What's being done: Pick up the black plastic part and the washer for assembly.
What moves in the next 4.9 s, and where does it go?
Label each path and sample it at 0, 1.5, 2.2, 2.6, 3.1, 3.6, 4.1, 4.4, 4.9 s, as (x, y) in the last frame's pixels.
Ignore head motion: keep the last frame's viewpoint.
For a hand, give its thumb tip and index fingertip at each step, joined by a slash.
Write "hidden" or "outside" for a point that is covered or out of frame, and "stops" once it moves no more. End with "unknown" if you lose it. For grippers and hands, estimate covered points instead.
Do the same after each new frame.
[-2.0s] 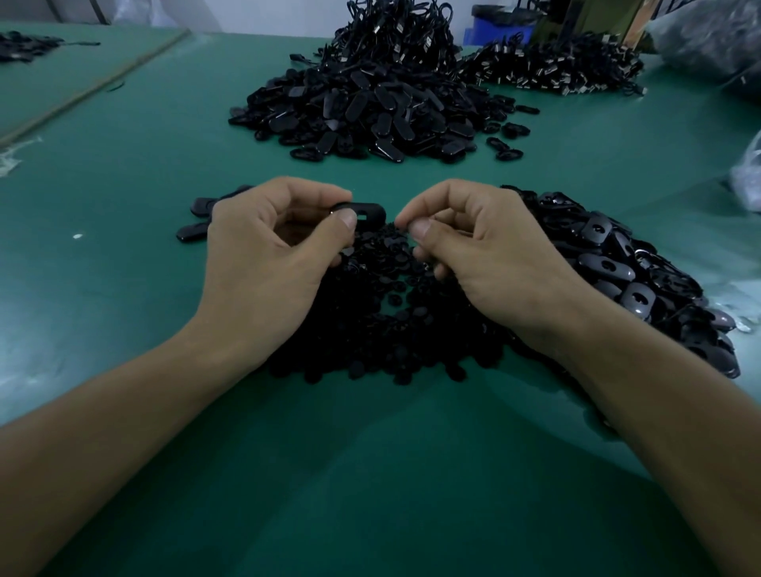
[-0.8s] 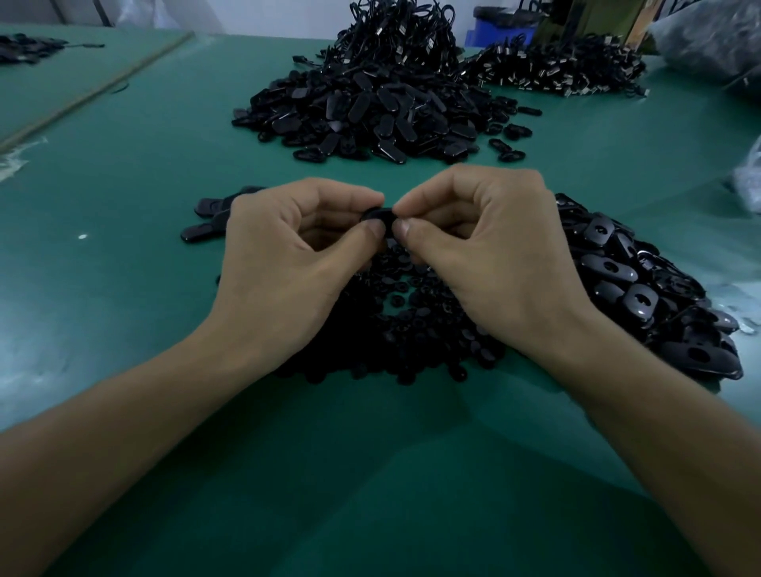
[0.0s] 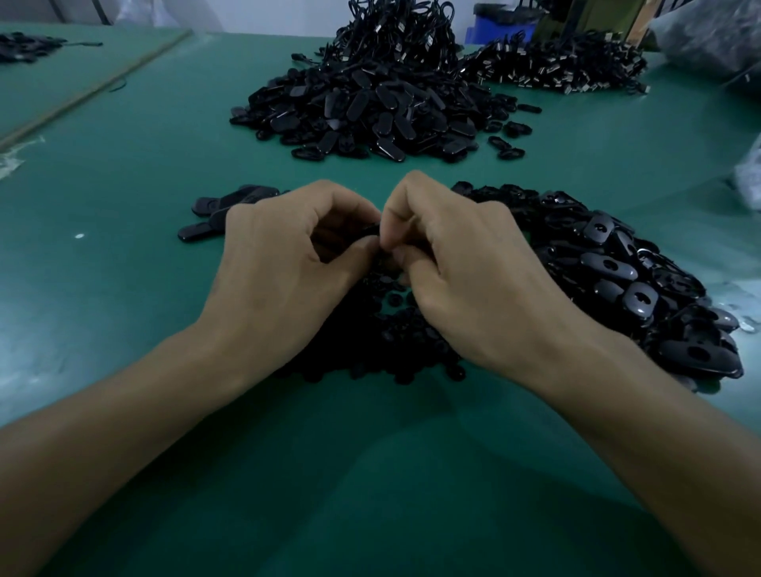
black oblong plastic shell: (370, 232) (355, 217) (294, 214) (291, 215) hidden hidden hidden hidden hidden
black oblong plastic shell: hidden hidden (458, 230) (454, 241) (404, 231) (386, 236) (368, 219) stops
left hand: (380, 237)/(388, 216) (349, 218)/(350, 200) (293, 217)/(295, 187) (303, 215)/(294, 187) (387, 230)/(387, 199) (372, 231)/(379, 217) (358, 215)/(356, 207) (354, 215)/(363, 197) (360, 220)/(363, 200)
right hand: (408, 255)/(384, 245) (431, 220)/(396, 196) (479, 229)/(472, 227) (460, 234)/(455, 223) (415, 229)/(411, 230) (401, 247)/(397, 231) (395, 265)/(393, 255) (389, 274)/(390, 281) (412, 222)/(403, 233)

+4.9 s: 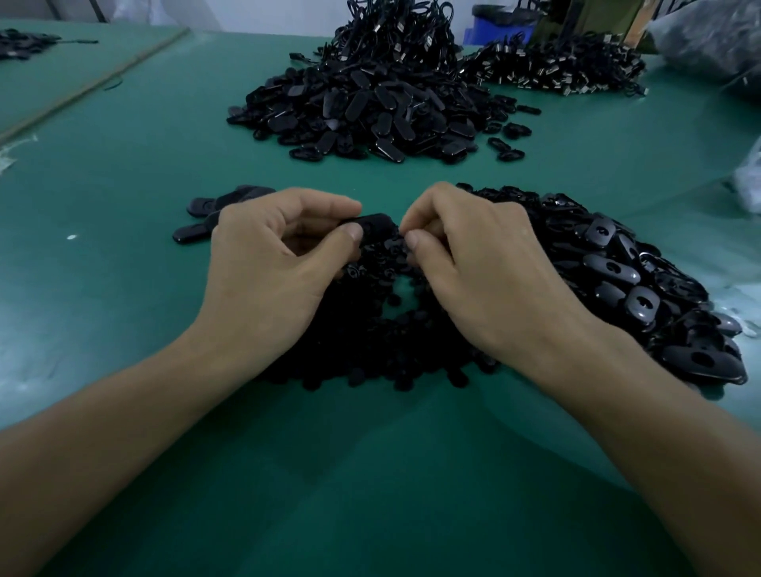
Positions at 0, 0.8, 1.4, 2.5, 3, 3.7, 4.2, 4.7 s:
black oblong plastic shell: (369, 227) (370, 227) (383, 228) (377, 239) (368, 242) (376, 236) (374, 240) (352, 216)
left hand: (359, 223)/(363, 202) (361, 227)/(364, 209) (379, 230)/(383, 205) (381, 247)/(395, 219) (379, 247)/(390, 211) (384, 252)/(382, 221) (385, 252)/(376, 230) (350, 214)/(345, 194)
right hand: (412, 224)/(403, 236) (401, 236)/(400, 224) (396, 226)/(394, 215) (392, 239)/(403, 236) (391, 241)/(373, 225) (389, 243)/(391, 238) (388, 245)/(389, 241) (414, 222)/(394, 191)

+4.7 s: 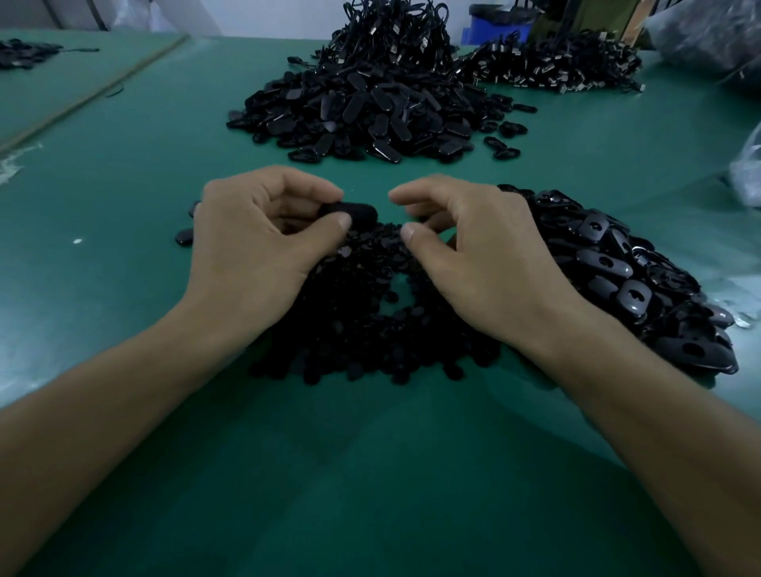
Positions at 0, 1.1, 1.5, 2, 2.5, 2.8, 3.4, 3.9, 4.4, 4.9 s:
black oblong plastic shell: (348, 215) (287, 207) hidden hidden hidden hidden hidden hidden hidden hidden
black oblong plastic shell: hidden hidden hidden (389, 250) (377, 225) (377, 222) (372, 225) (368, 229) (377, 228) (376, 224)
left hand: (347, 214)/(342, 195) (313, 217)/(296, 193) (336, 219)/(343, 215) (370, 245)/(392, 208) (369, 219)/(370, 210) (373, 221)/(361, 209) (368, 223)/(364, 188) (375, 231)/(369, 209) (362, 224)/(365, 202) (353, 216)/(363, 200)
right hand: (409, 220)/(390, 190) (512, 242)/(497, 234) (485, 209)/(460, 185) (377, 229)/(373, 213) (376, 233)/(371, 207) (383, 229)/(369, 213) (381, 230)/(382, 226) (385, 229)/(377, 218) (396, 224)/(385, 217) (402, 222)/(386, 210)

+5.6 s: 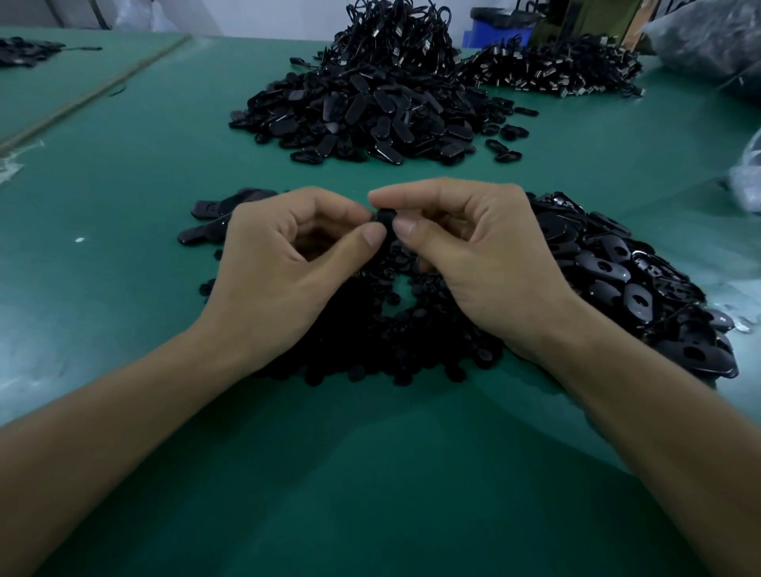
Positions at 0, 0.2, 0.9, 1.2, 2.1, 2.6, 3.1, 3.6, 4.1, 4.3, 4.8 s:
black oblong plastic shell: (385, 222) (377, 225) (372, 226) (376, 232) (352, 220) (353, 221) (362, 226) (367, 226) (366, 233) (361, 233) (360, 234)
left hand: (381, 222)/(376, 213) (378, 216)/(381, 196) (371, 221)/(362, 210) (363, 219)/(358, 209) (344, 214)/(341, 201) (346, 214)/(343, 202) (361, 222)/(359, 206) (374, 228)/(372, 209) (381, 245)/(387, 210) (381, 246)/(391, 204) (375, 243)/(391, 208)
right hand: (392, 221)/(368, 196) (381, 234)/(378, 193) (399, 231)/(383, 222) (389, 272)/(381, 260) (390, 248)/(384, 237) (391, 237)/(396, 237) (372, 234)/(376, 233) (380, 231)/(375, 220) (380, 238)/(380, 235) stops

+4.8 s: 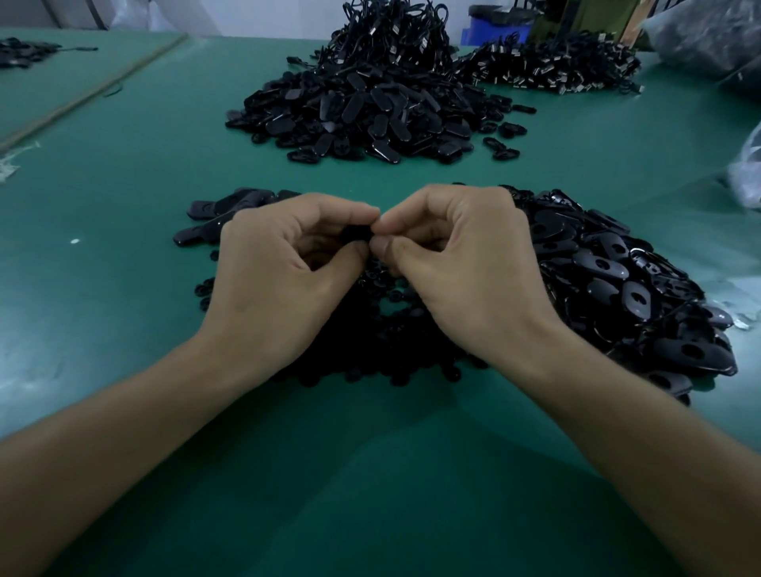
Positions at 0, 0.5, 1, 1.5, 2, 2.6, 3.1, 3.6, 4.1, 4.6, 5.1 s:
black oblong plastic shell: (356, 233) (345, 217) (369, 226) (370, 229) (307, 198) (291, 206) hidden hidden hidden hidden hidden
black oblong plastic shell: hidden hidden hidden hidden hidden hidden hidden hidden (423, 221) (397, 226) (352, 233)
left hand: (371, 242)/(386, 206) (361, 218)/(365, 198) (367, 225)/(365, 194) (382, 243)/(375, 213) (309, 197)/(314, 172) (278, 210)/(281, 198) (301, 208)/(311, 205) (363, 247)/(375, 240) (416, 253)/(400, 219) (417, 255)/(406, 231) (344, 226)/(359, 189)
right hand: (373, 241)/(371, 235) (372, 229)/(356, 207) (383, 234)/(380, 218) (385, 236)/(387, 223) (461, 216)/(447, 178) (483, 230)/(461, 224) (484, 230)/(484, 236) (521, 205)/(516, 219) (421, 169)/(419, 198) (403, 175)/(389, 182) (366, 229)/(369, 242)

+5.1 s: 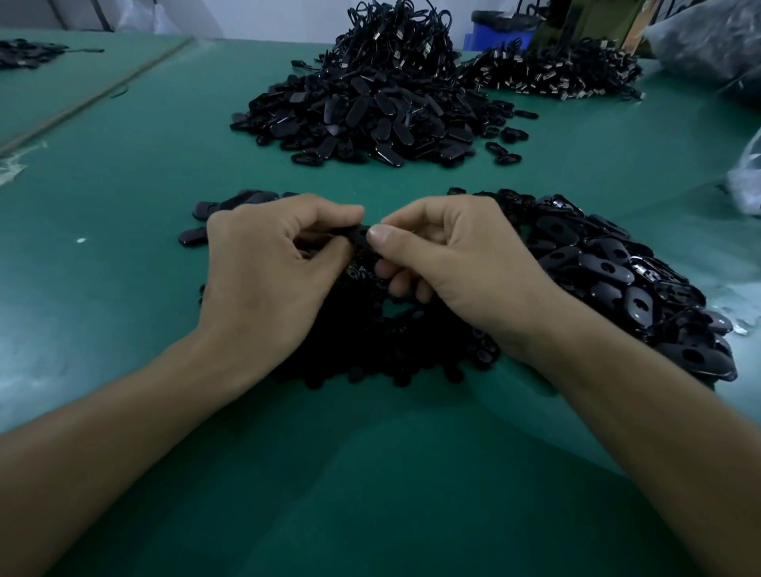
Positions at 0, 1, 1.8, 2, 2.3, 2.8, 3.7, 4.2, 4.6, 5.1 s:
black oblong plastic shell: (356, 236) (364, 216) (361, 221) (361, 222) (362, 223) (362, 224) (370, 234) (364, 236) (368, 236) (372, 235)
left hand: (348, 229)/(363, 193) (347, 215)/(353, 201) (346, 224)/(349, 208) (347, 224)/(351, 208) (347, 224)/(351, 208) (349, 224)/(353, 208) (364, 232)/(372, 212) (369, 238)/(381, 216) stops
right hand: (369, 232)/(372, 244) (377, 274)/(387, 250) (395, 252)/(378, 254) (392, 237)/(389, 244) (390, 252)/(386, 254) (391, 249)/(382, 239) (402, 228)/(368, 202) (384, 234)/(370, 225) (390, 231)/(373, 226) (393, 234)/(386, 230)

